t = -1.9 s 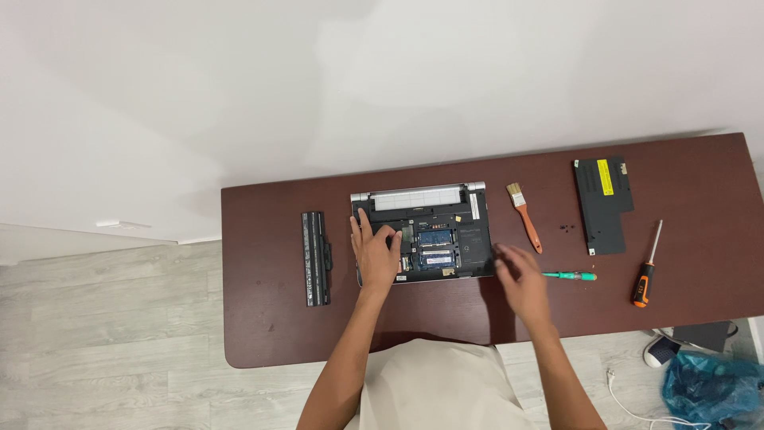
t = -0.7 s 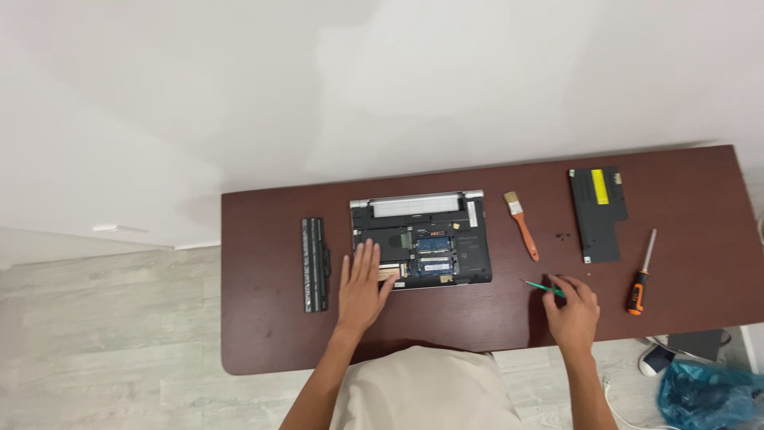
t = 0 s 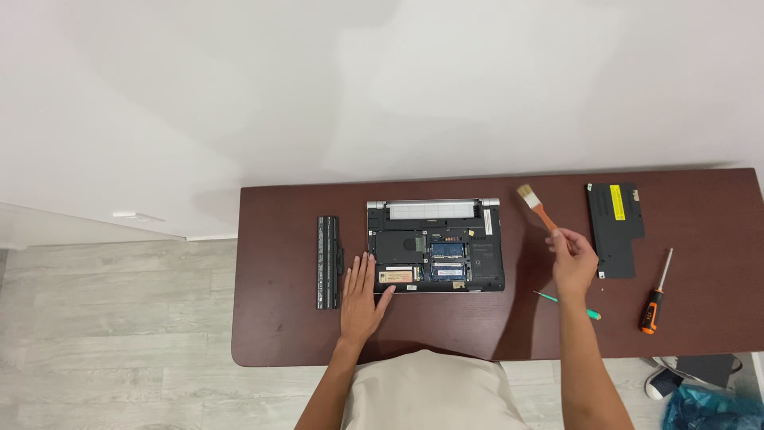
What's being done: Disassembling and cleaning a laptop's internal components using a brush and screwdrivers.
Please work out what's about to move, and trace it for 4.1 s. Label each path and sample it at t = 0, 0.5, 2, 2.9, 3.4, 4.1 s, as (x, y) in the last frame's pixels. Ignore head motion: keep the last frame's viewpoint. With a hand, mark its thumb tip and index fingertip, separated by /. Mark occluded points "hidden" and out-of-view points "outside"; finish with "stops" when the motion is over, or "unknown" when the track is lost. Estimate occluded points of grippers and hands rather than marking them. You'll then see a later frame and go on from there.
green tester screwdriver: (569, 306) (569, 306) (569, 306) (570, 308) (533, 282) (456, 239)
orange-handled paintbrush: (544, 217) (421, 234) (548, 241) (538, 252) stops
right hand: (554, 234)/(556, 231) (439, 229)/(429, 227) (549, 256)/(559, 248) (567, 317)/(573, 306) (536, 286)/(538, 279) (456, 244)/(456, 237)

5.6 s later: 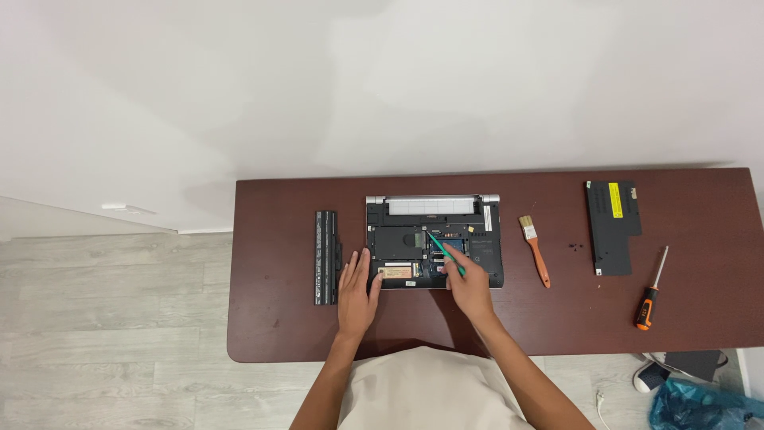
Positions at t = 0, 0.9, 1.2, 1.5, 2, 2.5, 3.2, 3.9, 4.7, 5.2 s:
left hand: (381, 275)/(368, 249) (383, 273)/(369, 247) (396, 249)/(390, 243) (413, 242)/(404, 242) (409, 242)/(404, 242) (409, 241)/(404, 241) (408, 241)/(404, 241) (407, 241)/(403, 241) (409, 240)/(405, 240) (397, 256)/(392, 234)
right hand: (450, 263)/(445, 246) (445, 252)/(442, 249) (451, 245)/(443, 249) (449, 245)/(442, 248) (448, 247)/(443, 244) (446, 250)/(444, 244) (450, 261)/(445, 255) (447, 261)/(438, 255) (445, 262)/(437, 254) (450, 266)/(442, 266)

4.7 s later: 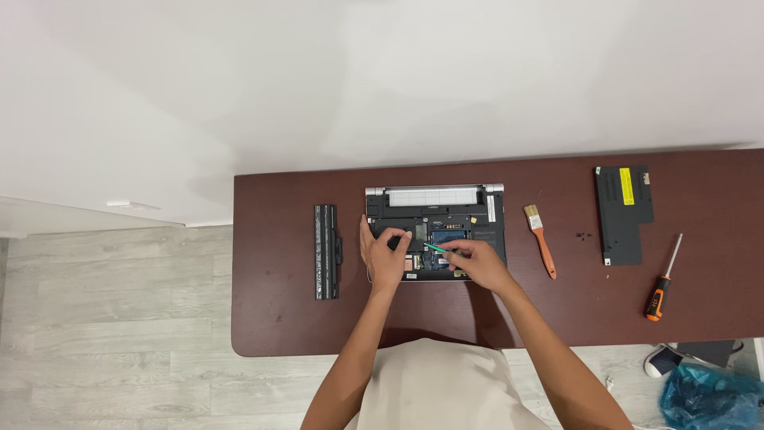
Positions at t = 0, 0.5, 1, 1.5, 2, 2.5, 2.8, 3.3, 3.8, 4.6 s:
green tester screwdriver: (443, 250) (443, 256) (438, 256) (432, 257) (433, 268) (438, 268) (450, 261) (439, 253) (478, 264) (509, 260)
left hand: (409, 234)/(406, 234) (397, 251)/(392, 229) (392, 257)/(367, 224) (394, 258)/(370, 226) (392, 258)/(370, 226) (392, 256)/(370, 225) (390, 261)/(369, 225) (393, 264)/(368, 227) (390, 279)/(361, 246) (388, 272)/(365, 244)
right hand: (446, 256)/(439, 248) (451, 261)/(444, 260) (444, 260)/(439, 261) (443, 260)/(441, 270) (438, 278)/(436, 269) (443, 278)/(437, 268) (456, 269)/(450, 261) (450, 260)/(446, 257) (479, 278)/(479, 265) (508, 274)/(511, 263)

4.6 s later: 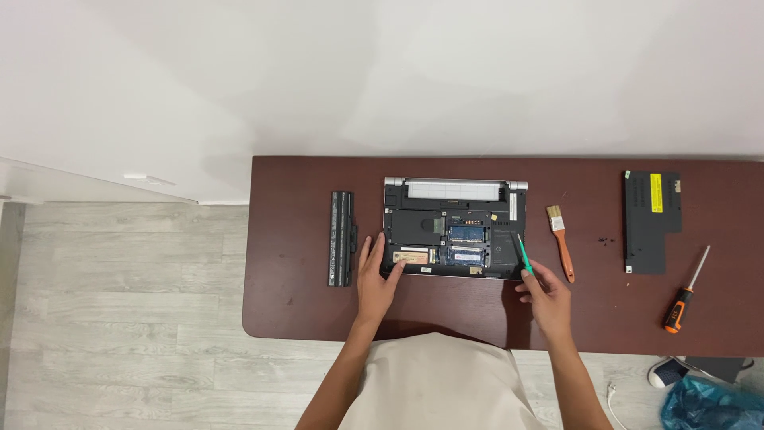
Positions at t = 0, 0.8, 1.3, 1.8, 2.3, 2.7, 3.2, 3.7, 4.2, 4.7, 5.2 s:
green tester screwdriver: (526, 259) (480, 253) (418, 213) (409, 219) (394, 219) (391, 210) (360, 222) (396, 211) (374, 220) (375, 230) (380, 232)
left hand: (404, 262)/(381, 233) (402, 266)/(386, 239) (402, 261)/(386, 234) (402, 260)/(387, 234) (402, 260)/(386, 234) (402, 260)/(387, 234) (396, 253)/(380, 229) (395, 221)/(395, 213) (383, 223)/(384, 219) (383, 230)/(388, 223) (386, 234)/(394, 224)
right hand: (524, 273)/(529, 262) (482, 265)/(482, 243) (417, 217)/(417, 211) (410, 223)/(406, 219) (394, 224)/(394, 220) (388, 216)/(389, 215) (364, 227)/(377, 227) (404, 222)/(400, 197) (535, 274)/(533, 263) (528, 269)/(533, 255) (533, 269)/(534, 257)

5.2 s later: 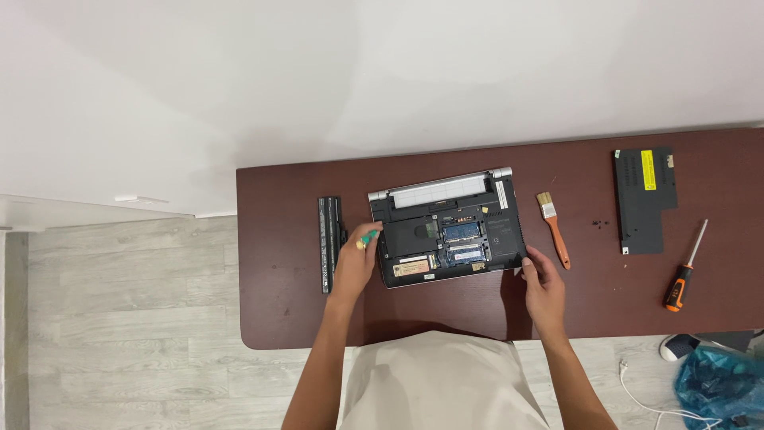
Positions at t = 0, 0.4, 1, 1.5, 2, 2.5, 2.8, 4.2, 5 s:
green tester screwdriver: (369, 238) (371, 218) (370, 229) (368, 224) (370, 222) (376, 211) (384, 216) (350, 239) (348, 237)
left hand: (375, 239)/(382, 228) (373, 226)/(380, 224) (374, 233)/(383, 224) (373, 229)/(377, 221) (377, 229)/(372, 224) (384, 220)/(374, 208) (386, 224)/(380, 213) (362, 235)/(361, 236) (360, 230)/(360, 230)
right hand: (527, 261)/(528, 248) (528, 259)/(528, 248) (527, 260)/(527, 249) (527, 260)/(527, 249) (529, 261)/(528, 249) (527, 260)/(527, 249) (528, 262)/(528, 250) (529, 263)/(528, 251) (430, 267)/(426, 245)

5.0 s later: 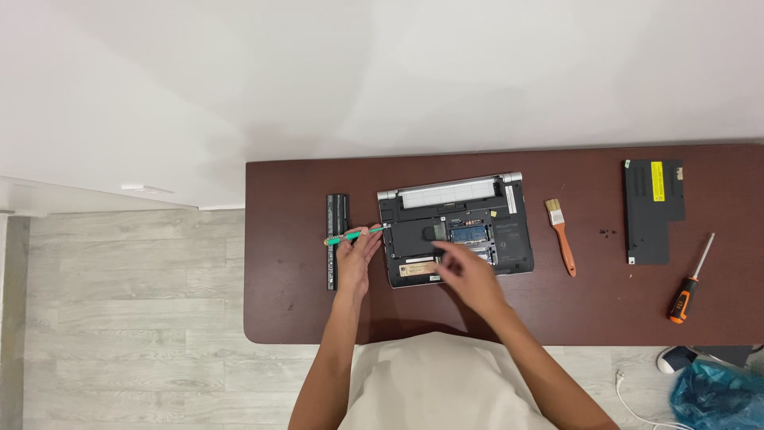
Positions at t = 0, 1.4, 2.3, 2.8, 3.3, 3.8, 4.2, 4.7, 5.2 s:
green tester screwdriver: (355, 235) (349, 241) (380, 236) (380, 236) (537, 253) (528, 282) (525, 276) (483, 254) (463, 251)
left hand: (367, 229)/(366, 229) (363, 234)/(362, 234) (400, 243)/(392, 245) (401, 245)/(393, 248) (406, 240)/(392, 243) stops
right hand: (436, 269)/(433, 247) (398, 261)/(394, 226) (399, 257)/(394, 223) (375, 237)/(378, 231) (559, 218)/(548, 228) (547, 255)/(535, 266) (547, 252)/(535, 262) (500, 262)/(496, 251) (465, 260)/(464, 245)

